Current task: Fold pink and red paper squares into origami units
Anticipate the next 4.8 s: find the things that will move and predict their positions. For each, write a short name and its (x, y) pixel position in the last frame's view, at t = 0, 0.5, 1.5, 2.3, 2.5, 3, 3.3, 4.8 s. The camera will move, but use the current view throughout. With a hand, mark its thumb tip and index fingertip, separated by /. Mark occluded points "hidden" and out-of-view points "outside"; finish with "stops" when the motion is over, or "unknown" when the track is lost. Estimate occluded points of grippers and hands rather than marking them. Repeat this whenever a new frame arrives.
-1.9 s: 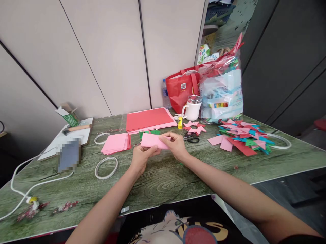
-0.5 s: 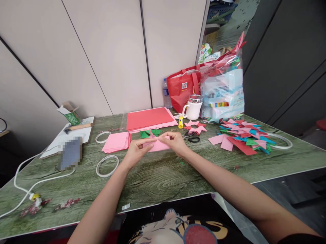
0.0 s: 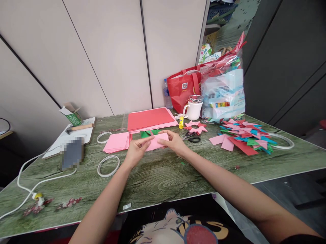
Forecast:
pink paper square: (157, 142) (158, 140) (153, 137) (153, 140) (153, 140) (156, 136) (155, 139) (159, 135)
smartphone: (72, 153) (72, 153) (72, 153) (72, 153) (72, 153) (72, 153) (72, 153) (73, 145)
left hand: (152, 142)/(154, 137) (151, 142)/(153, 136) (147, 139)/(147, 133) (158, 146)/(152, 138) (157, 147)/(151, 138) (155, 146)/(156, 134) (156, 144)/(155, 137) (87, 143)/(71, 144)
right hand: (158, 142)/(158, 135) (158, 147)/(156, 140) (160, 139)/(162, 135) (158, 146)/(156, 141) (158, 145)/(157, 140) (162, 140)/(160, 133) (160, 144)/(158, 137) (166, 136)/(163, 135)

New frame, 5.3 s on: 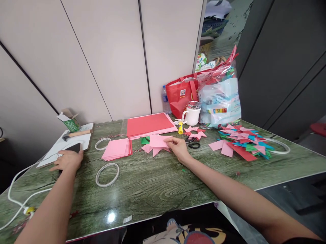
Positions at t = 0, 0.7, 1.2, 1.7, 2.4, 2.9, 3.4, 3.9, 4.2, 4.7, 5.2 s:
pink paper square: (159, 141) (159, 142) (158, 142) (158, 142) (156, 143) (155, 145) (153, 145) (155, 144) (154, 146) (152, 150) (159, 142)
smartphone: (71, 155) (70, 159) (70, 160) stops
right hand: (167, 143)/(164, 142) (167, 144)/(164, 143) (167, 144)/(163, 143) (166, 144)/(163, 143) (162, 147)/(162, 137) (163, 141)/(158, 150) (157, 151)/(152, 144) (165, 141)/(161, 142) (166, 142)/(162, 138) (159, 157)/(153, 149) (162, 143)/(162, 147)

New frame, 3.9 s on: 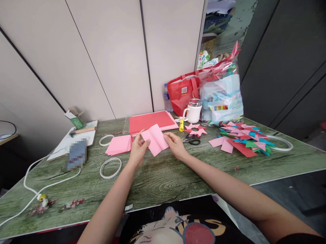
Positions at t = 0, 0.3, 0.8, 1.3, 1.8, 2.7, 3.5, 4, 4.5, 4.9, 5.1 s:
left hand: (151, 139)/(145, 129) (150, 139)/(141, 126) (149, 141)/(149, 137) (152, 145)/(156, 135) (151, 139)/(151, 139) (153, 141)/(149, 131) (156, 144)/(153, 135) stops
right hand: (164, 136)/(161, 138) (166, 137)/(162, 134) (159, 151)/(153, 144) (162, 138)/(161, 142) (160, 143)/(161, 144) (161, 144)/(161, 136) stops

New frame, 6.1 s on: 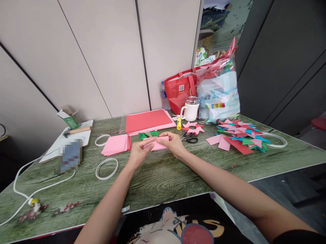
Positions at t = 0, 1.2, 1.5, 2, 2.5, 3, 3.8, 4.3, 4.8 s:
left hand: (155, 146)/(157, 139) (154, 145)/(154, 137) (154, 145)/(153, 137) (154, 144)/(155, 137) (153, 141)/(147, 128) (151, 140)/(150, 139) (151, 141)/(150, 140) (150, 140)/(149, 141) (151, 140)/(148, 143)
right hand: (158, 141)/(160, 137) (160, 138)/(161, 135) (155, 148)/(157, 134) (156, 147)/(155, 137) (157, 142)/(158, 138) (158, 141)/(160, 137) stops

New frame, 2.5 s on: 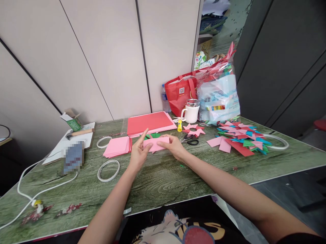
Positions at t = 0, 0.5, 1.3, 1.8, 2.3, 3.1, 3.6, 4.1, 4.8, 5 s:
pink paper square: (156, 144) (155, 144) (156, 144) (156, 143) (156, 144) (156, 145) (154, 145) (154, 144) (159, 150) (158, 148)
left hand: (154, 143)/(149, 130) (152, 142)/(152, 141) (152, 142)/(151, 142) (152, 142)/(150, 143) (152, 142)/(149, 145) (153, 143)/(149, 144) (151, 142)/(149, 145) (152, 142)/(149, 145) (155, 145)/(152, 148) (157, 147)/(155, 144)
right hand: (158, 144)/(159, 140) (159, 143)/(161, 139) (160, 142)/(162, 139) (160, 142)/(162, 138) (160, 140)/(163, 140) (160, 143)/(162, 138) (159, 147)/(157, 143) stops

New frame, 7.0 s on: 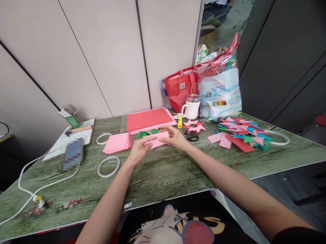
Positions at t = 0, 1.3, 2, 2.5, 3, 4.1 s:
pink paper square: (158, 140) (160, 136) (158, 136) (155, 136) (157, 141) (158, 132)
left hand: (155, 144)/(158, 138) (155, 142)/(157, 135) (152, 141)/(153, 133) (150, 141)/(150, 131) (151, 143)/(150, 127) (155, 144)/(160, 138)
right hand: (160, 141)/(159, 130) (159, 144)/(159, 129) (161, 143)/(159, 132) (164, 140)/(160, 128) (163, 131)/(157, 136) (160, 140)/(157, 133)

